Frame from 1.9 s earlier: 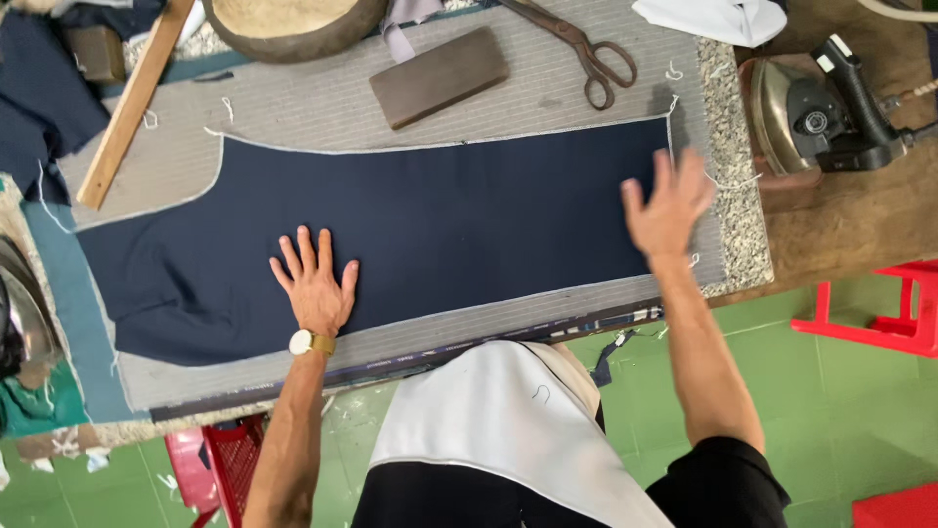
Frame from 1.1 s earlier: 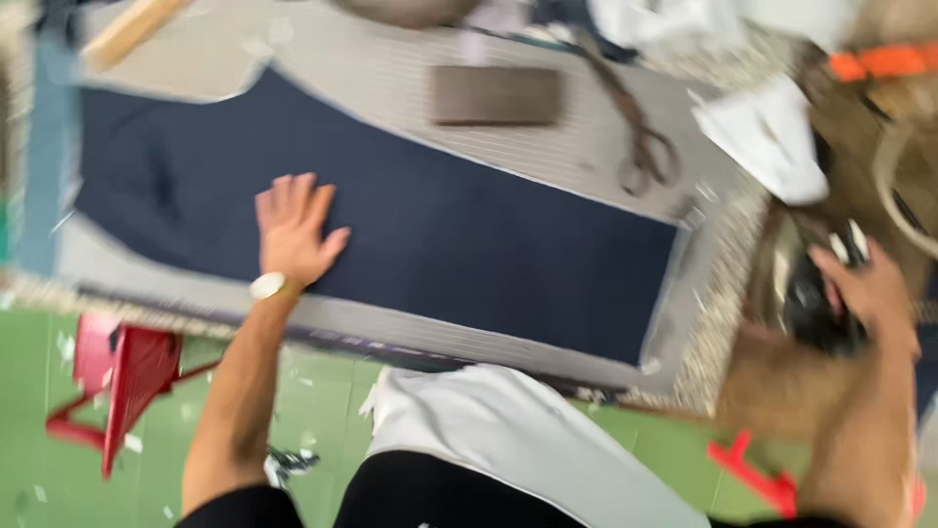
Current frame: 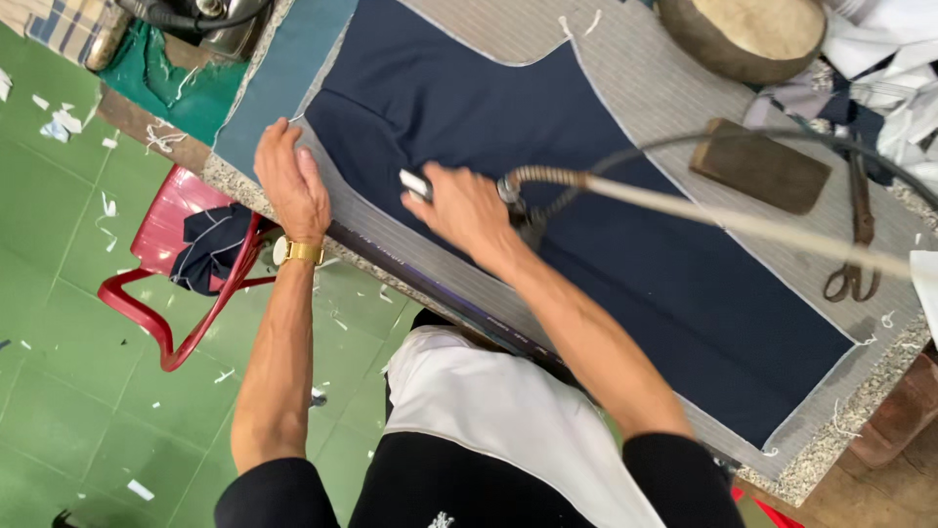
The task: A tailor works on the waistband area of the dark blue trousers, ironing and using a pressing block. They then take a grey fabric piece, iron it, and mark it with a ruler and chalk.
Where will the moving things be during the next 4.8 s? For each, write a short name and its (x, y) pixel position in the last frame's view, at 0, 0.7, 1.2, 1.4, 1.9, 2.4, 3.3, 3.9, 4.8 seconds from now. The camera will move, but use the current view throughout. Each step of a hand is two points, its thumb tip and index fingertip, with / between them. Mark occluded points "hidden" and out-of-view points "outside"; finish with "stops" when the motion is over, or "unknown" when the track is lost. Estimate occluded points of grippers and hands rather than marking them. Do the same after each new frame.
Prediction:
steam iron with black handle: (472, 213) (533, 210) (595, 108) (592, 206) (815, 377) (751, 341) (741, 374) (830, 456) outside
left hand: (302, 151)/(299, 128) (393, 181)/(381, 160) (393, 187)/(384, 166) (389, 188)/(381, 167) (399, 190)/(387, 172) (404, 191)/(393, 175) (411, 197)/(394, 178) (591, 261)/(576, 240) (563, 256)/(557, 234)
right hand: (412, 201)/(431, 192) (473, 180)/(501, 181) (568, 36)/(587, 50) (554, 159)/(574, 177) (846, 333)/(833, 351) (748, 303)/(752, 320) (753, 336)/(760, 358) (845, 422)/(836, 434) outside

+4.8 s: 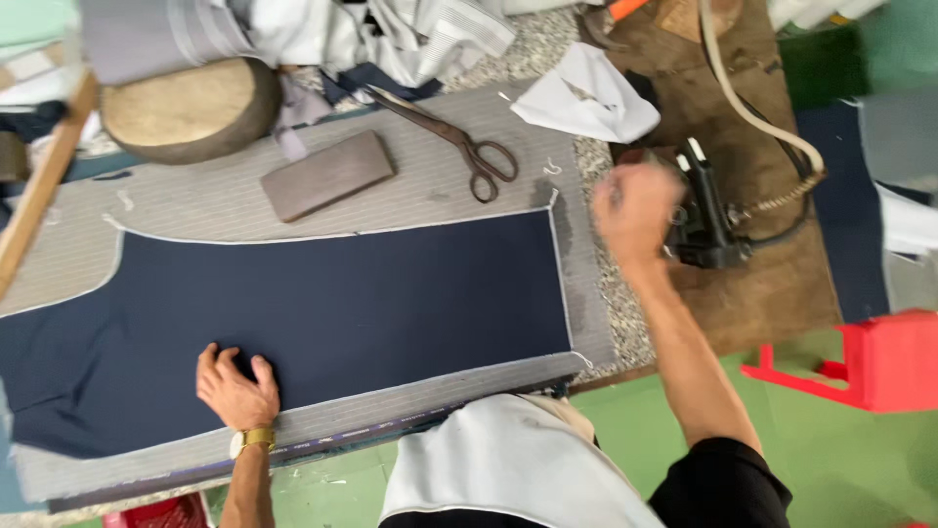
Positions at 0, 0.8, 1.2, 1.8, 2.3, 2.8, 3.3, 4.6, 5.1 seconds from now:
large tailor's scissors: (462, 142) (589, 222) (621, 288) (610, 263) (581, 420) (609, 456) (453, 315) (208, 183) (54, 290)
left hand: (257, 360)/(235, 351) (257, 358)/(238, 351) (257, 358)/(238, 350) (261, 355)/(240, 351) (267, 349)/(247, 346) (289, 341)/(270, 335) (280, 363)/(257, 353) (204, 411)/(191, 403) (202, 411)/(190, 401)
right hand: (602, 181)/(611, 185) (588, 260)/(585, 232) (624, 321)/(625, 296) (612, 306)/(624, 286) (566, 463)/(564, 442) (580, 494)/(598, 478) (463, 361)/(462, 334) (228, 209)/(227, 181) (54, 316)/(73, 283)

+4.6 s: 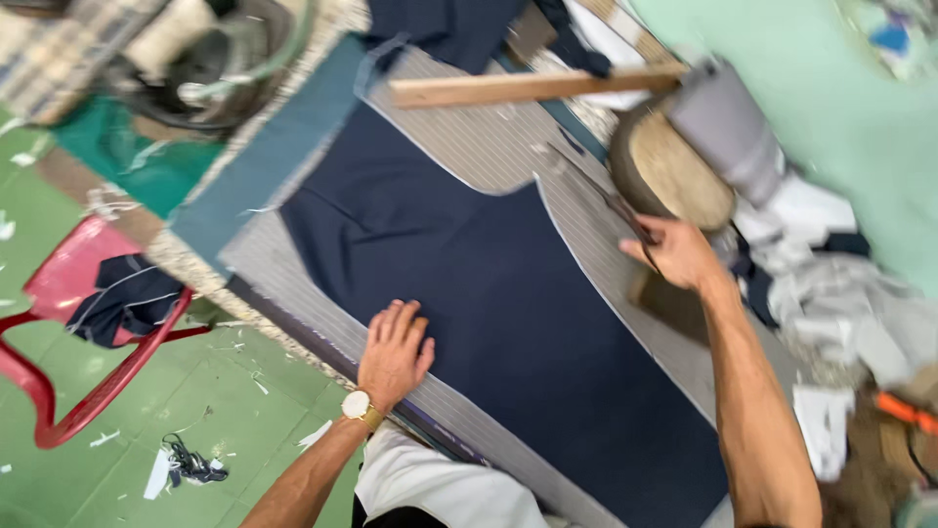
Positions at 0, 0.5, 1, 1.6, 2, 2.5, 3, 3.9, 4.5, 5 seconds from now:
dark blue trouser panel: (513, 323) (513, 323) (513, 323) (499, 303) (621, 438) (695, 490) (481, 147) (546, 345) (522, 341) (522, 341)
large tailor's scissors: (616, 205) (462, 151) (460, 145) (527, 135) (536, 146) (536, 146) (536, 146) (536, 146) (536, 146) (530, 159)
dark rectangular pressing block: (667, 304) (667, 304) (667, 304) (667, 304) (667, 304) (667, 304) (667, 304) (667, 304) (758, 334) (751, 350)
left hand: (431, 338)/(425, 319) (433, 339)/(427, 318) (433, 340)/(427, 321) (354, 288)/(340, 297) (532, 342)/(545, 341) (669, 415)/(706, 425) (307, 139)/(288, 171) (509, 447)/(529, 416) (543, 420)/(553, 383) (547, 429)/(554, 392)
right hand: (622, 246)/(629, 220) (472, 186)/(481, 164) (470, 177)/(477, 147) (551, 183)/(560, 147) (512, 380)/(464, 276) outside unknown

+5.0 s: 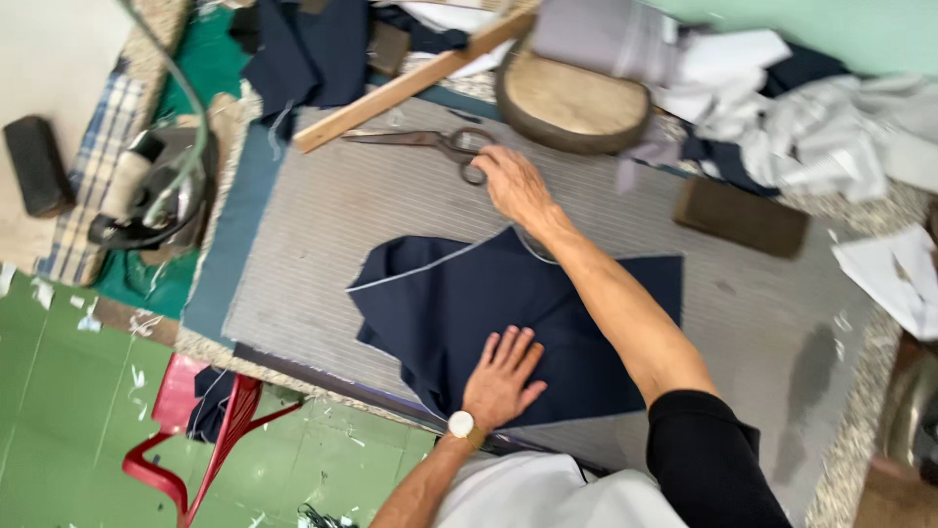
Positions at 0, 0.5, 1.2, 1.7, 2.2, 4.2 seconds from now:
dark blue trouser panel: (506, 315) (506, 315) (506, 315) (506, 315) (506, 315) (482, 323)
steam iron with black handle: (916, 403) (916, 403) (916, 403) (916, 403) (916, 403) outside
large tailor's scissors: (437, 142) (500, 199) outside (675, 500) (776, 410) (809, 361)
left hand: (547, 386)/(541, 347) (544, 380)/(540, 342) (582, 382)/(580, 346) (599, 387)/(599, 353) (556, 392)/(541, 352) (592, 358)/(588, 361)
right hand: (493, 184)/(477, 166) (534, 237)/(525, 204) outside outside/(652, 517) (734, 443)/(762, 427) outside

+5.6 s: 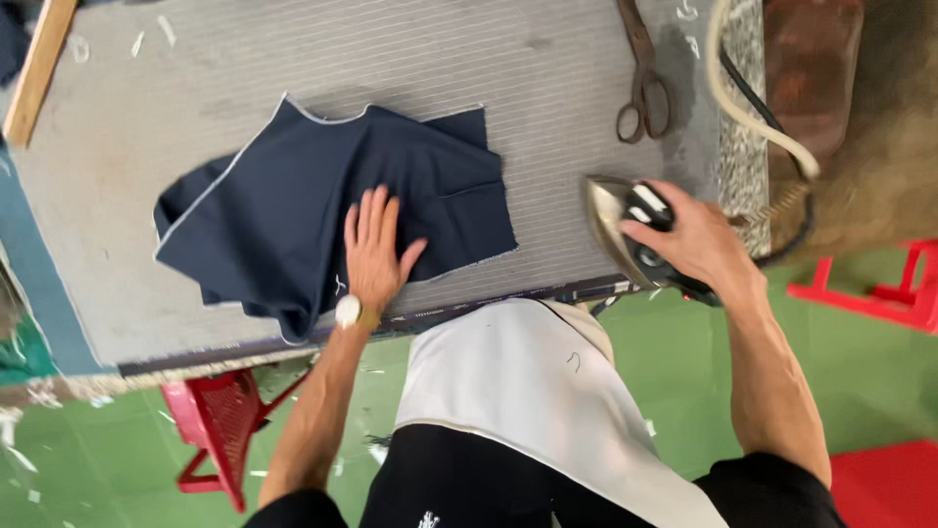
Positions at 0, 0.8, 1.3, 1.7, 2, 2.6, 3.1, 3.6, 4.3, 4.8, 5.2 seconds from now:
steam iron with black handle: (652, 238) (599, 219) (574, 228) (558, 229) (546, 226) (514, 208) (523, 209) (524, 209) (514, 213) (520, 209) (467, 217)
left hand: (427, 241)/(397, 200) (473, 239)/(457, 172) (478, 254)/(459, 200) (488, 242)/(475, 186) (490, 247)/(477, 185) (399, 248)/(362, 197) (437, 251)/(407, 199) (450, 260)/(416, 195) (423, 249)/(395, 196) (446, 258)/(413, 190) (344, 125)/(308, 82)
right hand: (624, 226)/(642, 184) (564, 226)/(581, 194) (547, 240)/(559, 206) (544, 255)/(551, 218) (514, 261)/(519, 228) (450, 250)/(456, 227) (467, 250)/(477, 232) (473, 242)/(491, 232) (453, 252)/(467, 237) (465, 243)/(478, 231) (403, 253)/(411, 235)

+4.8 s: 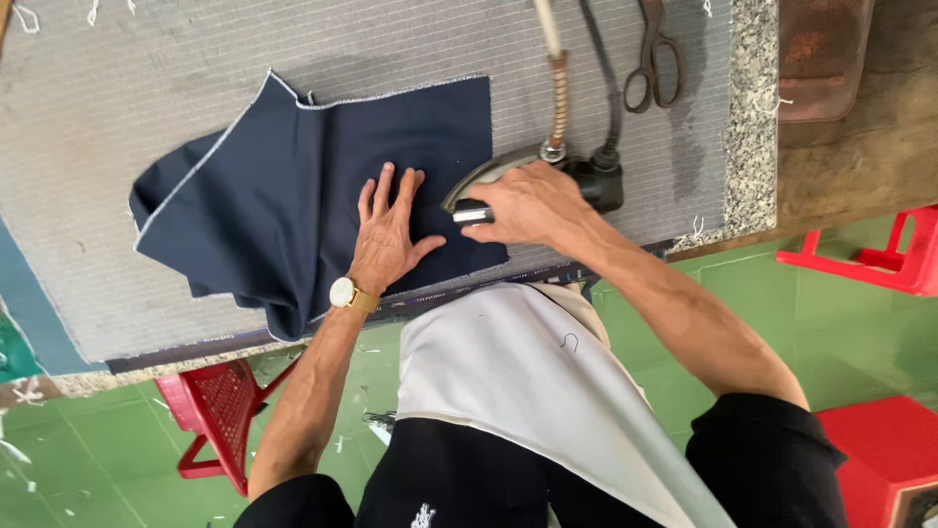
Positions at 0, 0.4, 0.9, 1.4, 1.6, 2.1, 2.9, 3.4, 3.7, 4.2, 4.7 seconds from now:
dark blue trouser panel: (315, 198) (315, 198) (315, 198) (315, 198) (315, 198) (315, 198) (315, 198) (315, 198) (315, 198) (326, 207) (342, 202)
steam iron with black handle: (531, 188) (470, 198) (456, 207) (464, 197) (468, 195) (647, 198) (887, 56) (879, 30) stops
dark rectangular pressing block: hidden outside outside outside (306, 93) (461, 204) (473, 197) (501, 104) outside stops
left hand: (448, 240)/(411, 169) (334, 99)/(292, 50) outside (372, 70)/(309, 3) (308, 177)/(245, 102) (428, 240)/(421, 177) (441, 232)/(433, 173) (455, 143)/(454, 66) (458, 42)/(451, 5) (411, 298)/(385, 270) (310, 298)/(305, 255)
right hand: (471, 225)/(484, 212) (405, 237)/(412, 218) (398, 256)/(409, 223) (396, 245)/(412, 216) (401, 232)/(419, 218) (576, 208)/(602, 210) outside/(911, 37) outside (621, 184)/(619, 175) (488, 262)/(494, 257) (510, 239)/(526, 242)

